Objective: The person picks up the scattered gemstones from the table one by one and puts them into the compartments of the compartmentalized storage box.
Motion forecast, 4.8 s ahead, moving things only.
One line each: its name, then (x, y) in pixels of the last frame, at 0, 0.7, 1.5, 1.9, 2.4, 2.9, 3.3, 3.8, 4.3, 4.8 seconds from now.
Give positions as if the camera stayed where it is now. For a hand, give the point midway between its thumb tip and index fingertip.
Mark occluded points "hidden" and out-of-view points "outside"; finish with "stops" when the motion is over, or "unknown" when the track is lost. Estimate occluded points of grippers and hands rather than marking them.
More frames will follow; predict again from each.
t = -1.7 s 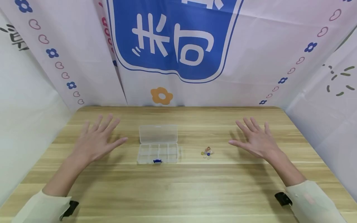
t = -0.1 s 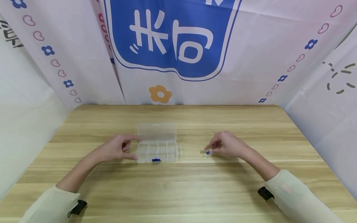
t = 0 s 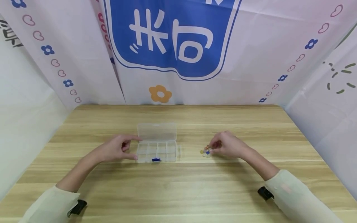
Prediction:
pale pink gemstone: (211, 151) (210, 150) (208, 144) (202, 142) (196, 139) (193, 140) (188, 141) (180, 141) (171, 143) (166, 144)
right hand: (206, 151) (205, 151) (203, 145) (197, 142) (192, 140) (188, 140) (183, 142) (175, 143) (167, 144) (162, 144)

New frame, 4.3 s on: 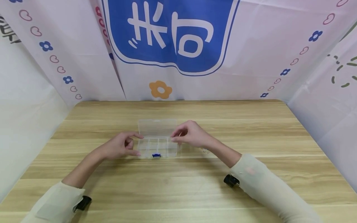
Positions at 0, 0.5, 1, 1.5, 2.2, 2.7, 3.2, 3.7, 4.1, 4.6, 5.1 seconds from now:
pale pink gemstone: (171, 139) (166, 140) (161, 140) (156, 140) (152, 140) (147, 140) stops
right hand: (167, 140) (162, 140) (157, 140) (152, 141) (147, 140) (143, 142) (141, 142) (142, 141) (147, 141) (163, 141) (181, 137)

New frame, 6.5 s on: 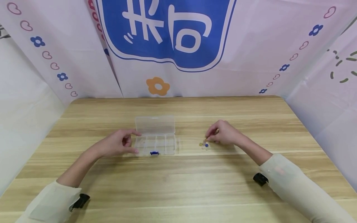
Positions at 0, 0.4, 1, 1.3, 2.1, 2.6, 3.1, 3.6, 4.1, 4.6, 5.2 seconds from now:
dark red gemstone: (207, 139) (207, 140) (206, 140) (204, 137) (192, 133) (183, 133) (175, 134) (173, 134) (167, 135) (159, 138) (153, 140)
right hand: (202, 139) (202, 140) (202, 140) (201, 137) (187, 135) (179, 135) (172, 136) (169, 136) (163, 137) (155, 139) (149, 142)

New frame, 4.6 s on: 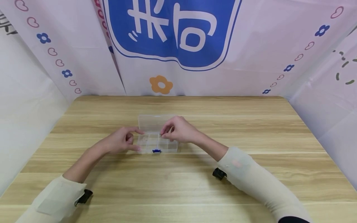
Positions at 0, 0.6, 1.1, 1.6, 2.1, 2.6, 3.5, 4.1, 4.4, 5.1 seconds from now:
dark red gemstone: (161, 136) (156, 138) (150, 140) (146, 141) (143, 143) (142, 143) (145, 148) stops
right hand: (157, 137) (151, 139) (145, 141) (142, 141) (140, 142) (138, 143) (151, 138) (171, 134) (181, 132) (195, 133)

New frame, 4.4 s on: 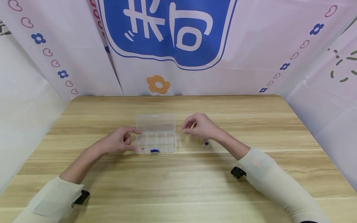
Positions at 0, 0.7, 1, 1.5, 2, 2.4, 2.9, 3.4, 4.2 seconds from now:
orange gemstone: (204, 139) (204, 139) (204, 139) (204, 139) (204, 139) (202, 134) (200, 133) (198, 132) (195, 131)
right hand: (179, 131) (193, 132) (198, 136) (199, 139) (199, 139) (199, 135) (197, 134) (195, 133) (191, 132)

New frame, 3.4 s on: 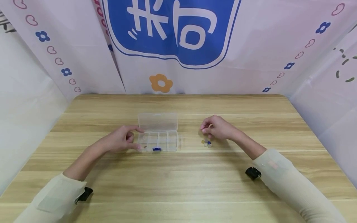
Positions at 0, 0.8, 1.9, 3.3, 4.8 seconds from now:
orange gemstone: (200, 131) (198, 130) (190, 131) (178, 132) (161, 134)
right hand: (197, 132) (193, 131) (186, 132) (174, 133) (157, 135)

